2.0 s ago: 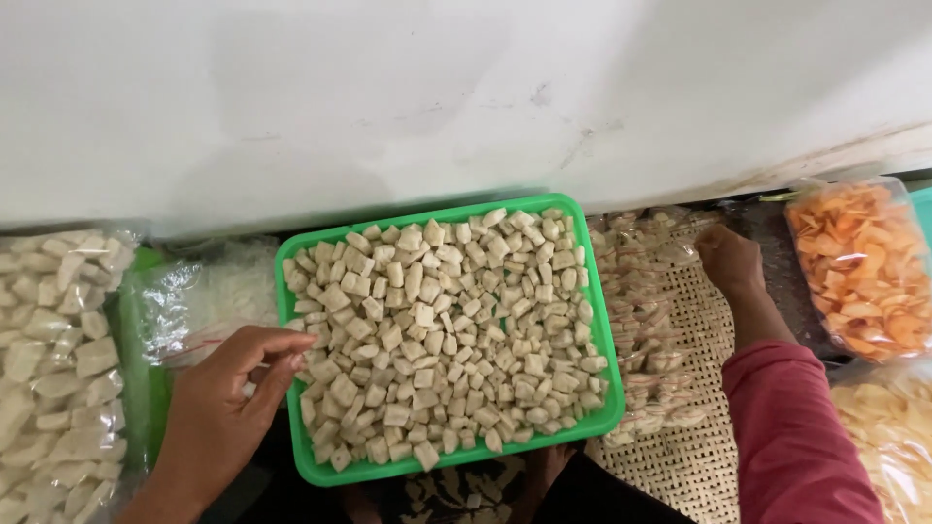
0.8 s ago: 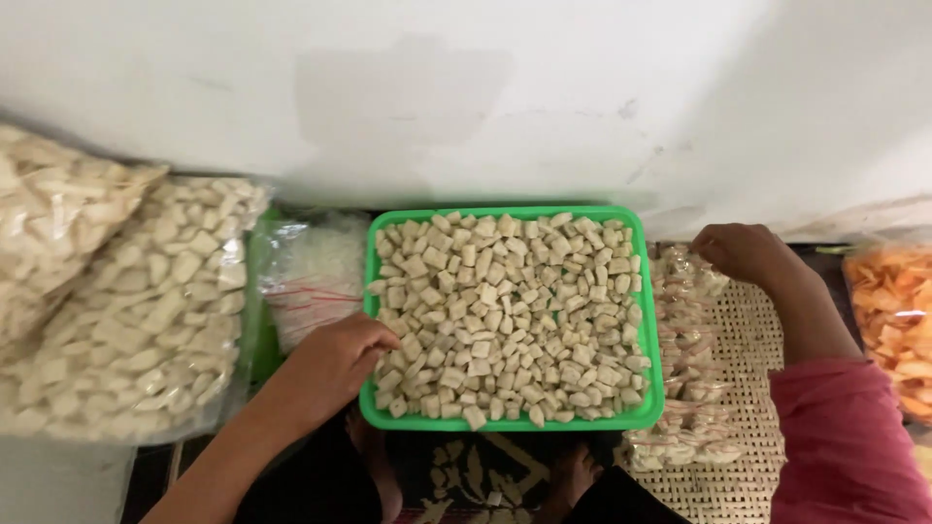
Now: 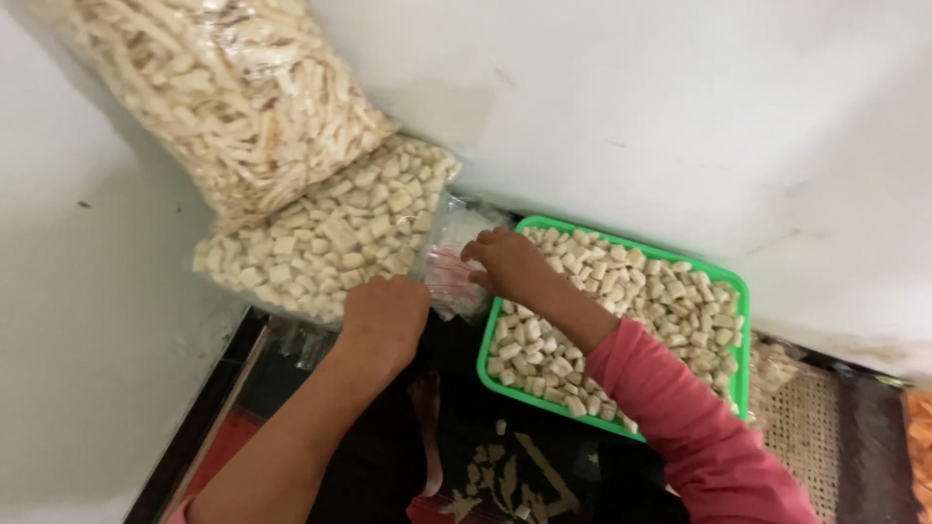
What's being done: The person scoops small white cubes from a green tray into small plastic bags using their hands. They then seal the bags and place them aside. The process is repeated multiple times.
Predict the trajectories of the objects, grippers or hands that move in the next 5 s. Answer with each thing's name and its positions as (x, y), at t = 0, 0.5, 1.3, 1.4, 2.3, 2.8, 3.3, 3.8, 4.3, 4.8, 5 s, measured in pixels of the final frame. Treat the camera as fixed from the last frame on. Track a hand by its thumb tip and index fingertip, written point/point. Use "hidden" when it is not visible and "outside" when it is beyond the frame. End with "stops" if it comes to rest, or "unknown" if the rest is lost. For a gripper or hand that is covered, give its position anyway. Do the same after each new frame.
small clear zip bag with red seal: hidden hidden hidden hidden (468, 257) (473, 230) (495, 222) (532, 194) (564, 190) (616, 285) (616, 338)
left hand: (406, 313)/(407, 325) (413, 307)/(419, 308) (433, 303)/(444, 292) (431, 303)/(443, 293) (432, 297)/(443, 297) (456, 270)/(444, 210) (458, 254)/(468, 197) (514, 250)/(484, 199) (505, 248)/(506, 229) (564, 239)/(563, 195) (642, 337)/(652, 277)
right hand: (473, 280)/(468, 260) (473, 270)/(469, 261) (483, 264)/(486, 239) (481, 270)/(485, 243) (485, 255)/(484, 248) (491, 218)/(484, 218) (515, 215)/(510, 213) (558, 192)/(552, 191) (603, 192)/(595, 193) (656, 285)/(641, 280) (647, 325)/(634, 319)

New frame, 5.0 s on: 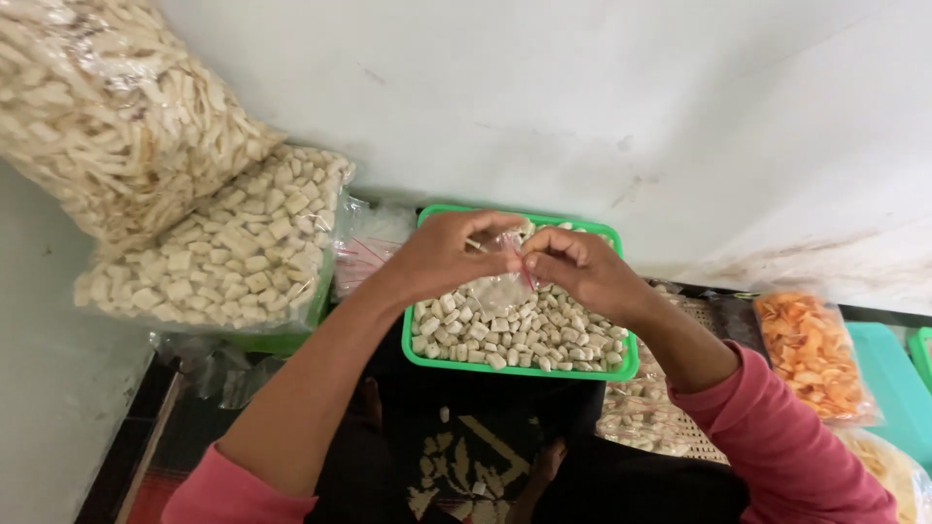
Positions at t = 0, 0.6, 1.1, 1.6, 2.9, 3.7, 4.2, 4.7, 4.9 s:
small clear zip bag with red seal: (504, 277) (531, 368) (527, 311) (498, 298) (498, 269) (508, 274) (506, 286) (498, 287) (500, 278)
left hand: (518, 265)/(522, 221) (534, 347)/(542, 338) (532, 321)/(506, 299) (511, 287)/(521, 270) (485, 272)/(471, 273) (516, 278)/(511, 255) (501, 283)/(504, 269) (493, 287)/(491, 280) (483, 268)/(481, 268)
right hand: (526, 261)/(517, 260) (603, 373)/(590, 314) (587, 325)/(586, 295) (527, 280)/(525, 275) (528, 259)/(522, 246) (526, 270)/(518, 262) (507, 282)/(505, 282) (505, 279)/(498, 279) (524, 265)/(511, 258)

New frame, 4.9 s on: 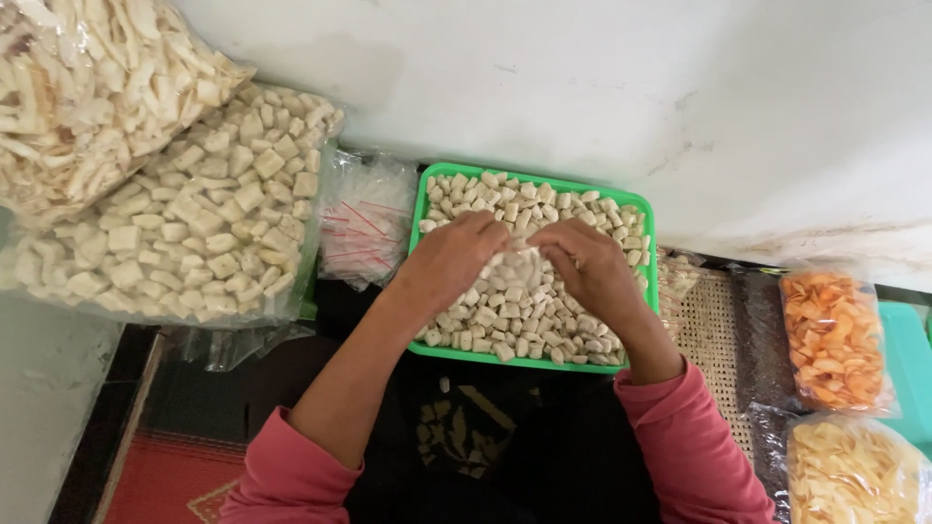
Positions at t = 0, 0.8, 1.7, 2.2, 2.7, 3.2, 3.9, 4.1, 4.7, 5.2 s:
small clear zip bag with red seal: (514, 262) (503, 233) (515, 260) (507, 240) (502, 239) (516, 262) (506, 240) (505, 236) (504, 242) (513, 253)
left hand: (495, 247)/(492, 248) (479, 227)/(475, 230) (500, 247)/(505, 246) (482, 229)/(487, 229) (478, 230)/(481, 229) (494, 251)/(501, 249) (479, 231)/(483, 231) (477, 229)/(481, 229) (476, 234)/(481, 232) (487, 244)/(492, 244)
right hand: (543, 249)/(529, 240) (534, 286)/(525, 277) (550, 249)/(527, 247) (558, 247)/(532, 232) (535, 262)/(530, 249) (531, 247)/(530, 241) (568, 243)/(549, 233) (546, 260)/(532, 247) (539, 272)/(541, 256) (541, 242)/(546, 228)

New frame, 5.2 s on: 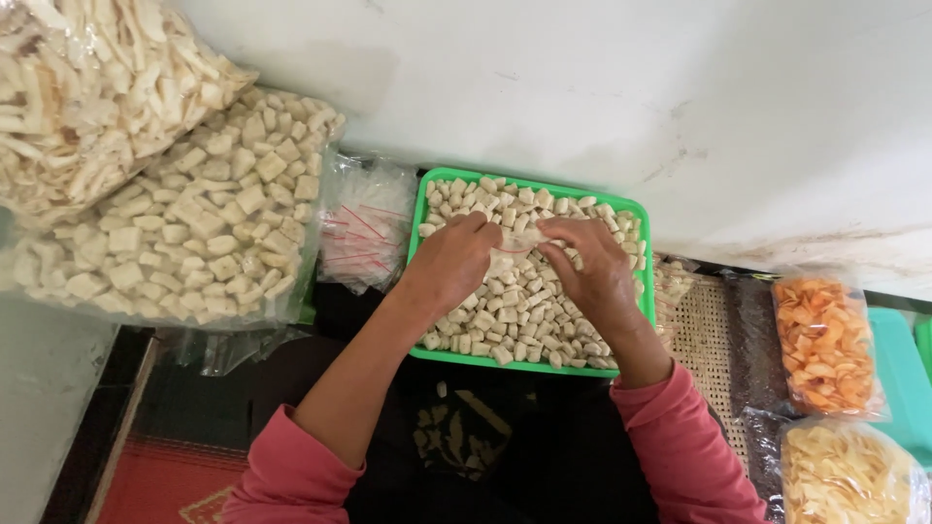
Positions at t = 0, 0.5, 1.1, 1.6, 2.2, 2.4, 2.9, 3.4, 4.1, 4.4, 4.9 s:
small clear zip bag with red seal: (511, 256) (511, 267) (504, 248) (502, 239) (509, 260) (509, 268) (504, 272) (510, 274) (508, 257) (503, 246) (498, 248)
small white cube: hidden hidden hidden hidden (542, 232) (518, 245) hidden hidden hidden hidden hidden
left hand: (485, 247)/(490, 247) (491, 256)/(497, 254) (482, 237)/(481, 239) (475, 232)/(474, 233) (486, 244)/(490, 246) (492, 251)/(495, 254) (493, 253)/(493, 254) (496, 258)/(500, 257) (484, 246)/(484, 248) (477, 239)/(473, 239) (474, 238)/(472, 239)
right hand: (539, 245)/(544, 231) (535, 253)/(516, 253) (564, 247)/(539, 236) (509, 289)/(512, 271) (548, 242)/(549, 226) (523, 252)/(524, 233) (519, 269)/(513, 257) (525, 279)/(514, 258) (578, 247)/(544, 227) (540, 267)/(529, 257) (515, 282)/(521, 269)

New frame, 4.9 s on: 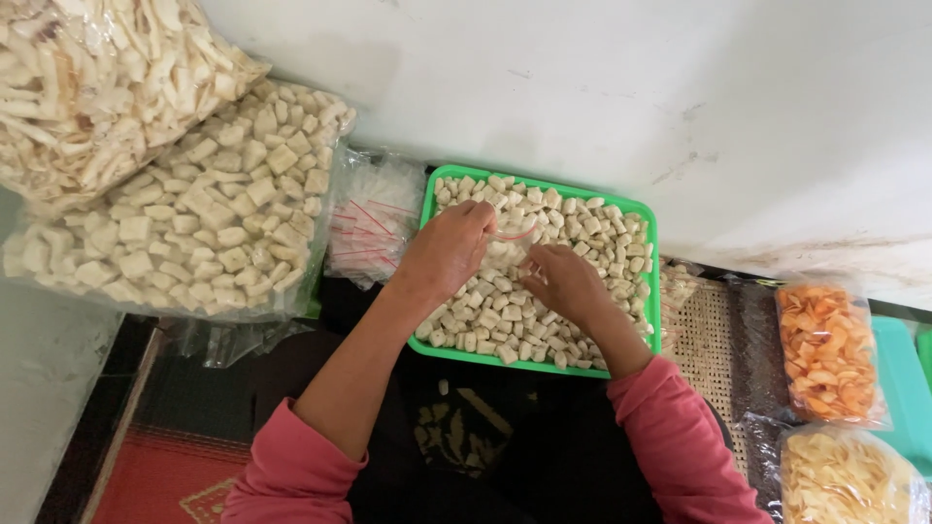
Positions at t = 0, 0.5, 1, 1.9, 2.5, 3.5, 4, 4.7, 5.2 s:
small clear zip bag with red seal: (508, 246) (522, 265) (522, 268) (518, 257) (523, 265) (522, 272) (520, 263) (522, 266) (522, 274)
left hand: (485, 236)/(483, 236) (492, 250)/(502, 250) (496, 253)/(506, 248) (489, 248)/(493, 248) (494, 251)/(505, 249) (498, 256)/(509, 252) (493, 250)/(497, 250) (497, 253)/(500, 253) (510, 260)/(508, 258)
right hand: (523, 281)/(529, 268) (540, 247)/(540, 236) (569, 237)/(537, 242) (554, 244)/(553, 223) (555, 241)/(555, 226) (556, 253)/(528, 263) (594, 268)/(575, 264) (571, 249)/(566, 233) (533, 262)/(534, 256)

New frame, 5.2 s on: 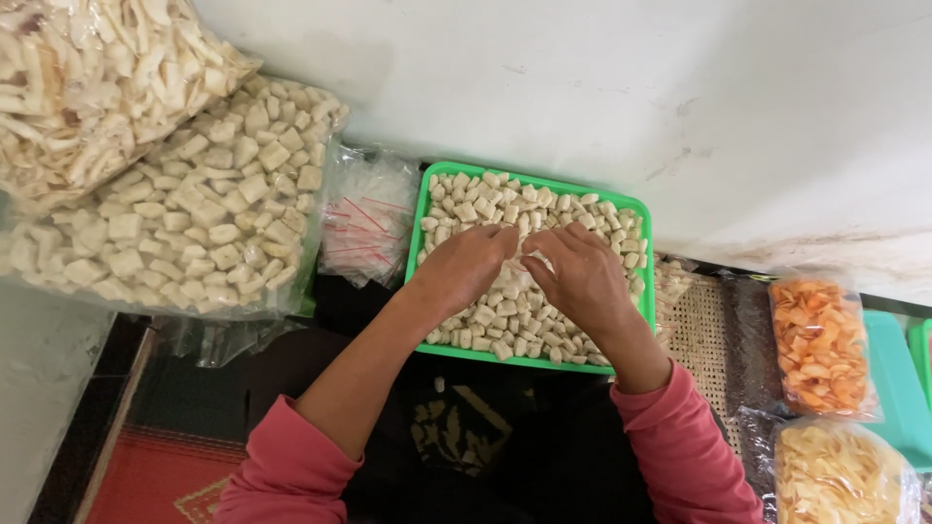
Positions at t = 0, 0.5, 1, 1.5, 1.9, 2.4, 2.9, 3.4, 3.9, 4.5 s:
left hand: (504, 258)/(501, 256) (498, 255)/(502, 250) (497, 258)/(505, 248) (490, 253)/(497, 251) (491, 252)/(498, 250) (496, 257)/(504, 256) (496, 259)/(504, 255) (491, 252)/(495, 253) (486, 253)/(496, 250) (497, 262)/(500, 260)
right hand: (527, 259)/(527, 254) (557, 246)/(530, 246) (565, 256)/(509, 243) (566, 272)/(553, 261) (559, 258)/(558, 246) (535, 253)/(530, 252) (544, 257)/(526, 260) (566, 260)/(546, 254) (557, 255)/(552, 241) (522, 262)/(522, 262)

